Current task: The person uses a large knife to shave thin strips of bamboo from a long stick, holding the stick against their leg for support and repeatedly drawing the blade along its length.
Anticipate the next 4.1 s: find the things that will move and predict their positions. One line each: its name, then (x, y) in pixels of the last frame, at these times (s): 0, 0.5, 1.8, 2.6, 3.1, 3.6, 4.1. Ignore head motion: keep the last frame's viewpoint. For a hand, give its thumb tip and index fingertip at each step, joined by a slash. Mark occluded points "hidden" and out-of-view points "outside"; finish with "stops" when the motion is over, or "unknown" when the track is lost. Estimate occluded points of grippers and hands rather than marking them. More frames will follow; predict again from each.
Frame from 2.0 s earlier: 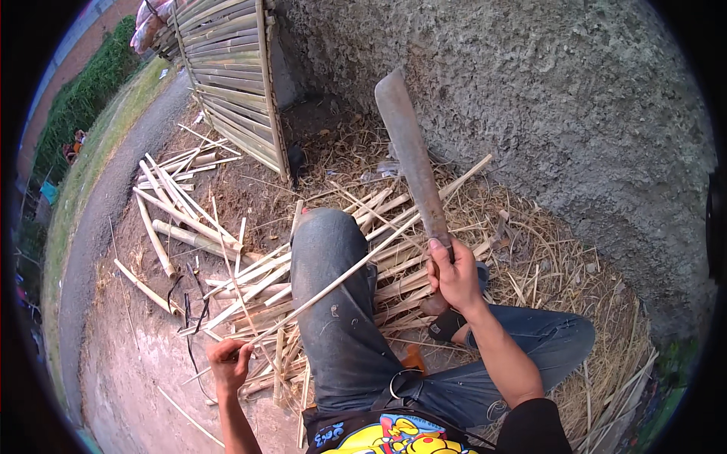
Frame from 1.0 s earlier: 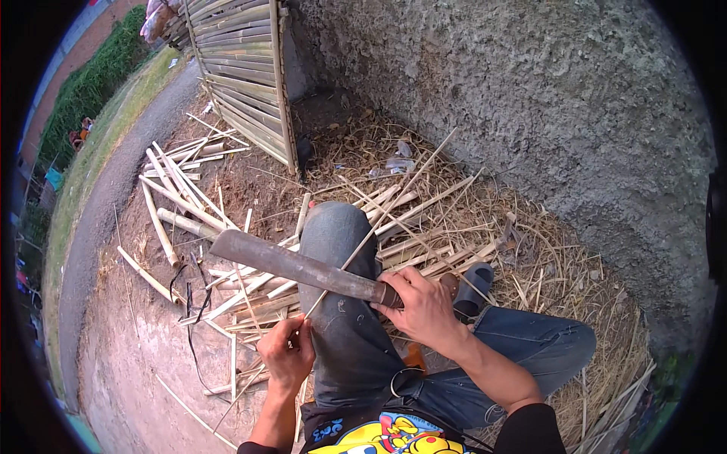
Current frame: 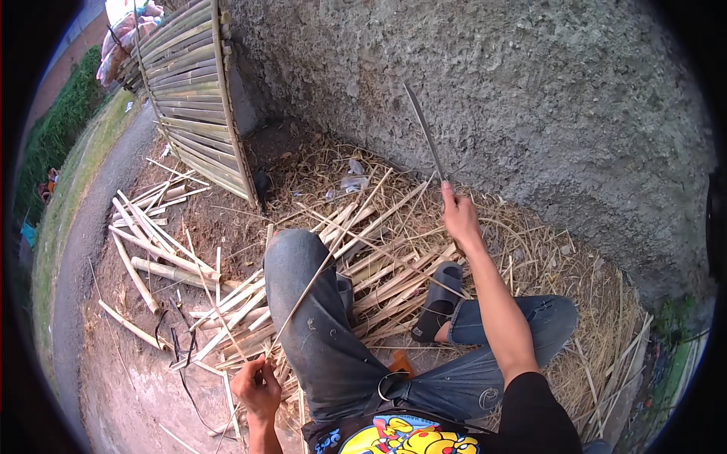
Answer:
large machete with wooden handle: (435, 159) (499, 159) (501, 181) (537, 188) (506, 179) (470, 189) (301, 315)
long thin bamboo strip: (307, 289) (354, 288) (360, 287) (349, 306) (359, 302) (365, 323) (338, 325)
left hand: (264, 360)/(262, 360) (302, 332)/(298, 332) (312, 334)/(308, 334) (291, 355)/(287, 358) (303, 350)/(301, 351) (344, 358)/(343, 348) (339, 333)/(347, 331)
right hand: (438, 186)/(442, 211) (452, 201)/(462, 212) (465, 213)/(475, 214) (481, 200)/(496, 206) (462, 212)/(475, 214) (424, 240)/(443, 237) (358, 338)/(383, 320)

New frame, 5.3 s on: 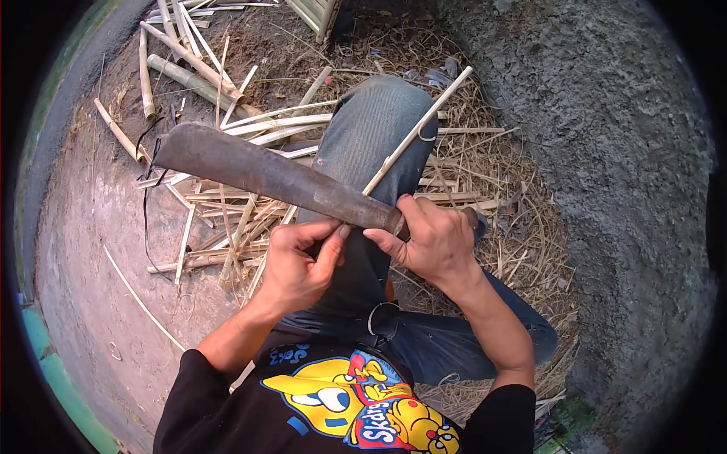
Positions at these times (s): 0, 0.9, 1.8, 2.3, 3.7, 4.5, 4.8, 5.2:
large machete with wooden handle: (309, 191) (328, 155) (324, 180) (463, 63) (421, 92) (315, 191) (322, 189) (355, 139)
left hand: (344, 227)/(354, 223) (339, 232)/(346, 229) (315, 243)/(325, 227) (314, 257)/(321, 242) (329, 250)/(335, 271) (320, 238)/(325, 259) (328, 232)/(332, 250) (327, 238)/(330, 257)
right hand: (372, 225)/(409, 204) (383, 223)/(420, 209) (375, 228)/(412, 204) (472, 119)/(482, 143) (422, 179)/(446, 176) (368, 248)/(405, 225) (378, 239)/(416, 218) (396, 225)/(426, 211)

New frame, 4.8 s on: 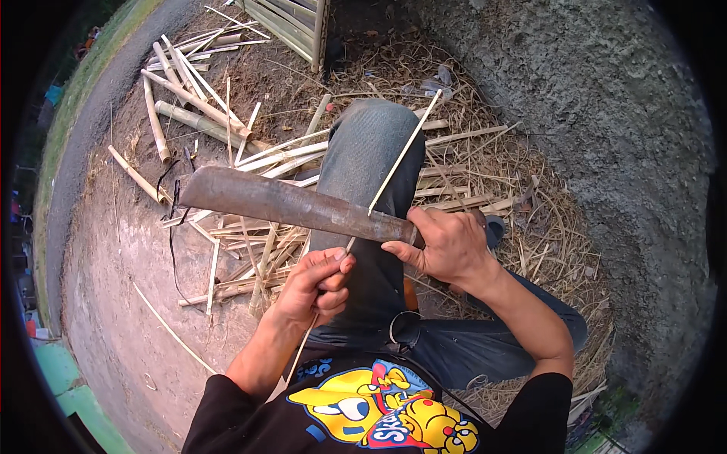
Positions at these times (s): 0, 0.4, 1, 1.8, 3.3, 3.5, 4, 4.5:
large machete with wooden handle: (327, 212) (350, 163) (438, 94) (430, 139) (458, 162) (474, 164) (465, 157) (427, 170)
long thin bamboo strip: (351, 244) (359, 235) (355, 233) (321, 233) (339, 217) (335, 219) (359, 213) (355, 217)
left hand: (337, 250)/(343, 266) (337, 256)/(341, 272) (336, 250)/(346, 273) (245, 266)/(245, 259) (246, 252)/(245, 238) (238, 251)/(233, 242) (294, 231)/(293, 225) (257, 244)/(257, 230)
right hand: (384, 251)/(419, 228) (399, 236)/(429, 220) (466, 171)/(460, 188) (455, 198)/(445, 203) (458, 207)/(447, 226) (470, 209)/(457, 227) (452, 209)/(440, 230) (432, 220)/(425, 240)

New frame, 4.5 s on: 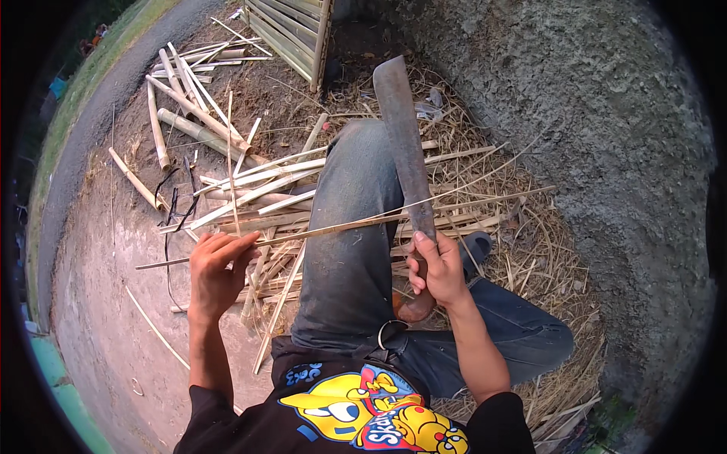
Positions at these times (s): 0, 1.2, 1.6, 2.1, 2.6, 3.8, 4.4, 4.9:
large machete with wooden handle: (413, 184) (380, 189) (462, 143) (484, 151) (583, 203) (479, 171) (464, 154) (340, 195)
long thin bamboo strip: (346, 226) (382, 189) (418, 175) (436, 185) (484, 194) (247, 235) (289, 212) (371, 204)
thin curled bamboo shaving: (477, 179) (537, 187) (476, 121) (443, 92) (85, 234) hidden hidden hidden
left hand: (254, 248)/(256, 234) (328, 201)/(334, 194) (326, 209)/(323, 200) (355, 200)/(353, 200) (106, 232)/(99, 246) (323, 202)/(325, 188) (253, 228)/(249, 197) (314, 250)/(325, 258)
right hand: (418, 230)/(412, 249) (392, 229)/(386, 249) (419, 185)/(426, 191) (429, 185)/(443, 189) (553, 191)/(559, 200) (426, 248)/(444, 211) (430, 207)/(440, 201) (384, 248)/(398, 214)

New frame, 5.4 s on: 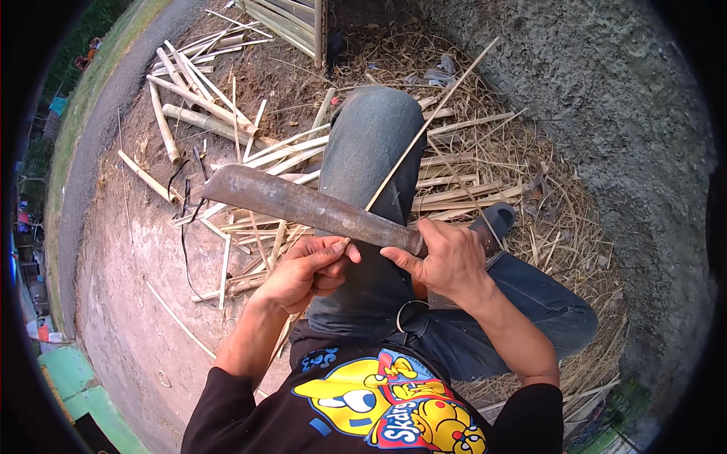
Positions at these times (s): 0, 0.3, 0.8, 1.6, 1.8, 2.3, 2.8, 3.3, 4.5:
large machete with wooden handle: (338, 217) (358, 158) (328, 200) (355, 144) (328, 226) (375, 86) (463, 46) (500, 58) (408, 57)
long thin bamboo strip: (370, 204) (371, 199) (366, 192) (357, 185) (353, 191) (357, 190) (360, 195) (354, 181) (354, 201)
left hand: (341, 239)/(354, 257) (345, 229)/(360, 247) (331, 241)/(345, 260) (320, 249)/(330, 264) (322, 247)/(324, 259) (329, 244)/(329, 257) (311, 264)/(313, 283) (310, 259)/(317, 278) (306, 282)/(304, 298)
right hand: (386, 253)/(429, 234) (409, 198)/(451, 194) (382, 217)/(426, 204) (401, 198)/(434, 202) (374, 250)/(419, 231) (423, 143)/(461, 157) (478, 88)/(496, 118) (510, 87)/(497, 126) (443, 120)/(451, 147)

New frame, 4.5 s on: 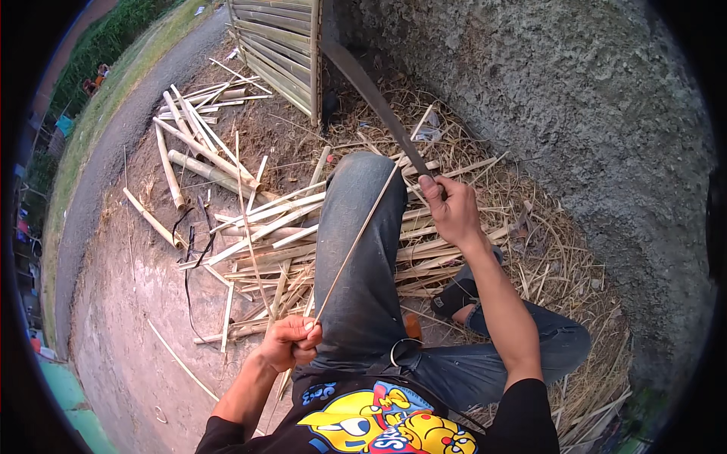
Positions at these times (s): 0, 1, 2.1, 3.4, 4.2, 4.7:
large machete with wooden handle: (392, 123) (512, 133) (497, 199) (428, 209) (432, 207) (402, 214)
long thin bamboo strip: (350, 252) (373, 285) (368, 224) (374, 243) (374, 240) (384, 250)
left hand: (309, 322)/(307, 337) (349, 313)/(355, 325) (282, 248)/(286, 241) (317, 247)/(328, 240) (308, 250)/(315, 242) (324, 258)/(333, 248)
right hand: (422, 179)/(433, 200) (462, 182)/(479, 183) (495, 228)/(480, 248) (429, 247)/(421, 271) (435, 246)/(424, 270) (419, 257)/(412, 281)

